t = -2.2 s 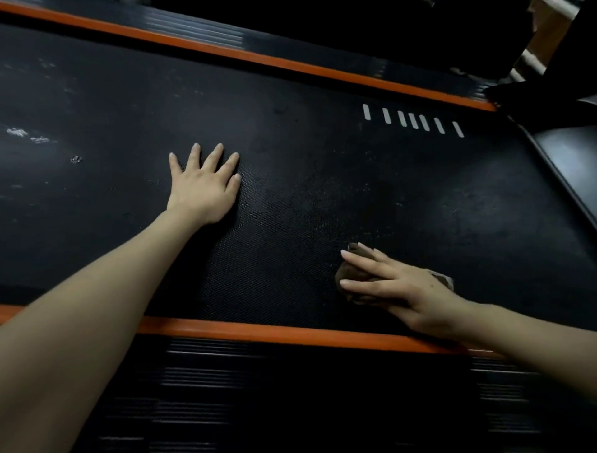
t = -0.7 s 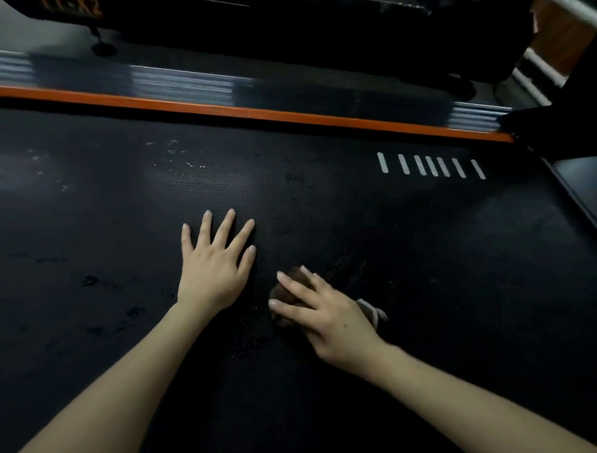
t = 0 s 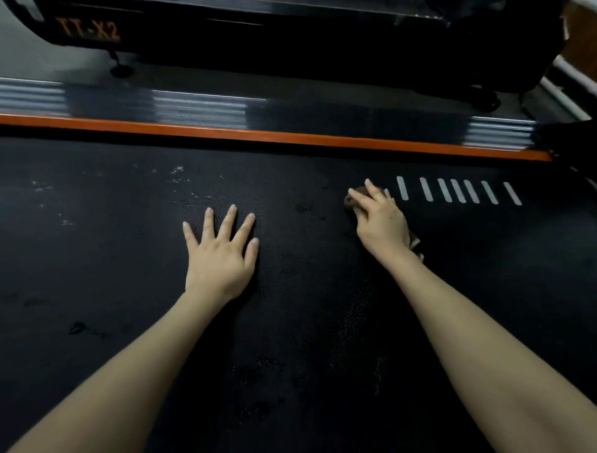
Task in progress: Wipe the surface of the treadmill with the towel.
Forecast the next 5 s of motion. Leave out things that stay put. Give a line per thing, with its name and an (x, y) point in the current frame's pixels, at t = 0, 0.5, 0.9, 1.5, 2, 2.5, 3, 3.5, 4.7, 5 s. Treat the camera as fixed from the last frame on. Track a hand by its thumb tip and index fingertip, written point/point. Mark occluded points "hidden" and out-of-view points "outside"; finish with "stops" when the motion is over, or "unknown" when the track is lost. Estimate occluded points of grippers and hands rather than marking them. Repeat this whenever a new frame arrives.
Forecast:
brown towel with pale edging: (375, 214) (352, 225) (313, 232) (356, 193) (341, 182) (309, 165) (308, 183) (314, 306) (338, 419) (277, 359)
left hand: (255, 238)/(250, 210) (255, 236)/(251, 209) (257, 239)/(251, 208) (257, 239)/(251, 208) (256, 239)/(251, 208) (256, 238)/(251, 206) (256, 238)/(252, 209) (237, 237)/(242, 211) (186, 343)/(198, 294) (185, 329)/(194, 293)
right hand: (357, 205)/(350, 186) (336, 224)/(318, 205) (296, 240)/(276, 223) (338, 195)/(326, 177) (321, 179)/(312, 163) (289, 164)/(281, 147) (293, 186)/(280, 170) (305, 325)/(275, 303) (323, 439)/(285, 407) (242, 376)/(222, 346)

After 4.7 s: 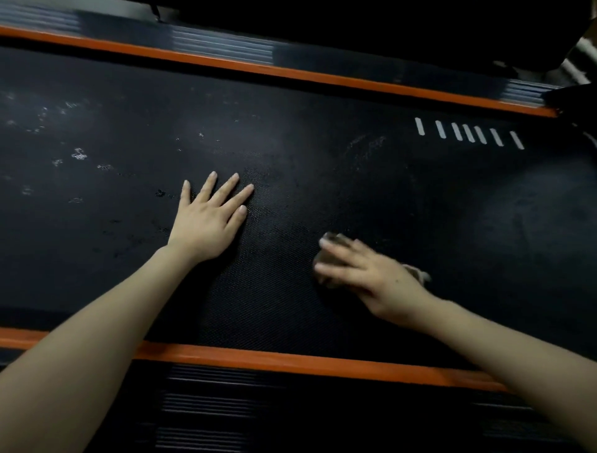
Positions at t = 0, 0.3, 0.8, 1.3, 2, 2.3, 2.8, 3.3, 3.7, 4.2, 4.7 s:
brown towel with pale edging: (356, 264) (311, 227) (344, 193) (354, 181) (349, 169) (346, 153) (320, 137) (336, 123) (314, 117) (333, 110) (323, 105)
left hand: (245, 205)/(250, 182) (240, 204)/(246, 182) (222, 200)/(228, 177) (224, 166)/(226, 144) (227, 149)/(230, 137) (234, 144)/(235, 128) (233, 141)/(235, 130) (232, 141)/(228, 128) (232, 141)/(228, 127) (232, 139)/(230, 127) (231, 145)/(227, 134)
right hand: (343, 277)/(316, 257) (285, 234)/(270, 214) (321, 188)/(314, 168) (333, 174)/(332, 155) (331, 162)/(329, 144) (329, 143)/(332, 129) (304, 130)/(304, 116) (320, 113)/(323, 100) (299, 112)/(294, 99) (318, 104)/(317, 88) (311, 101)/(306, 85)

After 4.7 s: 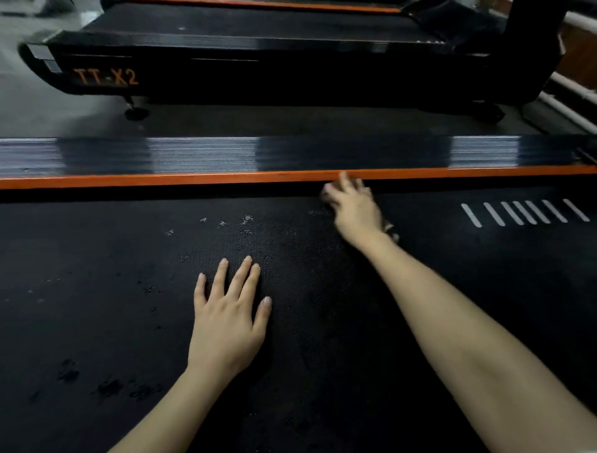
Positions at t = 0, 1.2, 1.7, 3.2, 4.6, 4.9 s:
brown towel with pale edging: (353, 204) (317, 411) outside (312, 390) (326, 335) (258, 299)
left hand: (267, 296)/(253, 270) outside/(171, 395) outside/(170, 392) outside/(172, 397) (168, 355)/(164, 314) (169, 356)/(166, 317)
right hand: (338, 202)/(328, 183) (291, 436)/(270, 393) outside (261, 400)/(266, 361) (312, 340)/(281, 319) (229, 307)/(221, 285)

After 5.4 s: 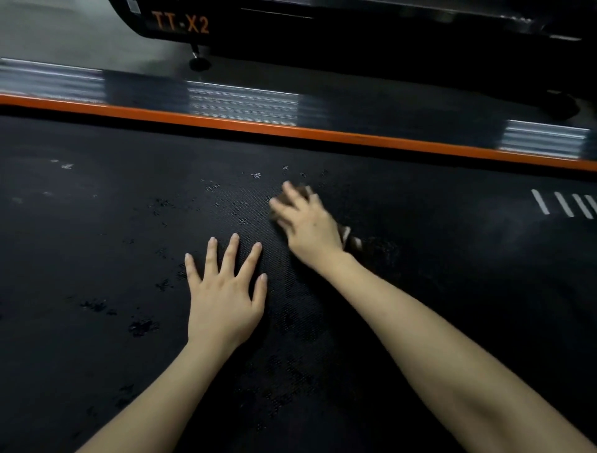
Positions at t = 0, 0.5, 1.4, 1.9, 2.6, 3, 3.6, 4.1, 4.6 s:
brown towel with pale edging: (306, 215) (301, 179) (372, 173) (399, 252) (366, 352) (506, 449) outside (282, 432) (276, 358)
left hand: (262, 274)/(255, 246) (264, 275)/(256, 248) (263, 274)/(256, 245) (263, 271)/(257, 240) (258, 334)/(259, 299) (256, 338)/(258, 299) (252, 337)/(258, 298) (182, 321)/(188, 290) (174, 316)/(177, 280)
right hand: (281, 219)/(271, 200) (282, 178)/(276, 162) (351, 169)/(349, 152) (376, 251)/(367, 228) (337, 357)/(324, 323) (465, 436)/(456, 393) outside/(351, 441) (252, 452)/(223, 422) (245, 366)/(229, 337)

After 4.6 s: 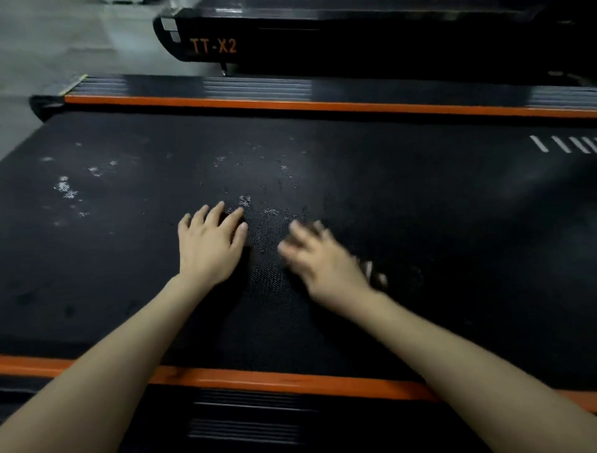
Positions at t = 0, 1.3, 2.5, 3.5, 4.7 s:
brown towel with pale edging: (322, 256) (341, 208) (345, 159) (333, 148) (274, 130)
left hand: (244, 222)/(240, 207) (253, 198)/(249, 184) (264, 173)/(261, 155) (262, 168)/(250, 153) (263, 167)/(253, 151)
right hand: (299, 261)/(283, 244) (332, 215)/(309, 200) (324, 154)/(320, 143) (316, 141)/(314, 129) (256, 132)/(249, 122)

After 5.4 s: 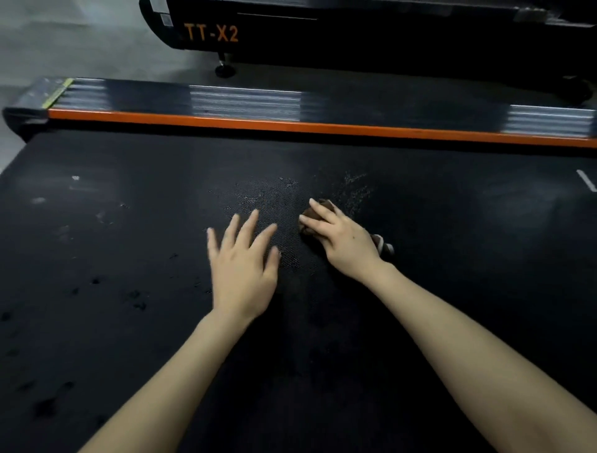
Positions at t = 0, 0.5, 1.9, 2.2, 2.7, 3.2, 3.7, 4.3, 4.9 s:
brown towel with pale edging: (336, 228) (354, 323) (331, 427) (340, 414) (331, 393) (297, 404) (299, 313) (270, 260) (300, 209)
left hand: (277, 245)/(273, 225) (244, 302)/(238, 270) (243, 298)/(238, 265) (242, 298)/(239, 265) (241, 298)/(237, 265) (230, 292)/(232, 265) (218, 249)/(214, 223) stops
right hand: (314, 229)/(299, 213) (343, 339)/(311, 322) outside/(272, 437) (317, 435)/(291, 413) (294, 411)/(275, 378) (264, 432)/(237, 407) (267, 317)/(256, 292) (244, 264)/(231, 251) (279, 202)/(269, 187)

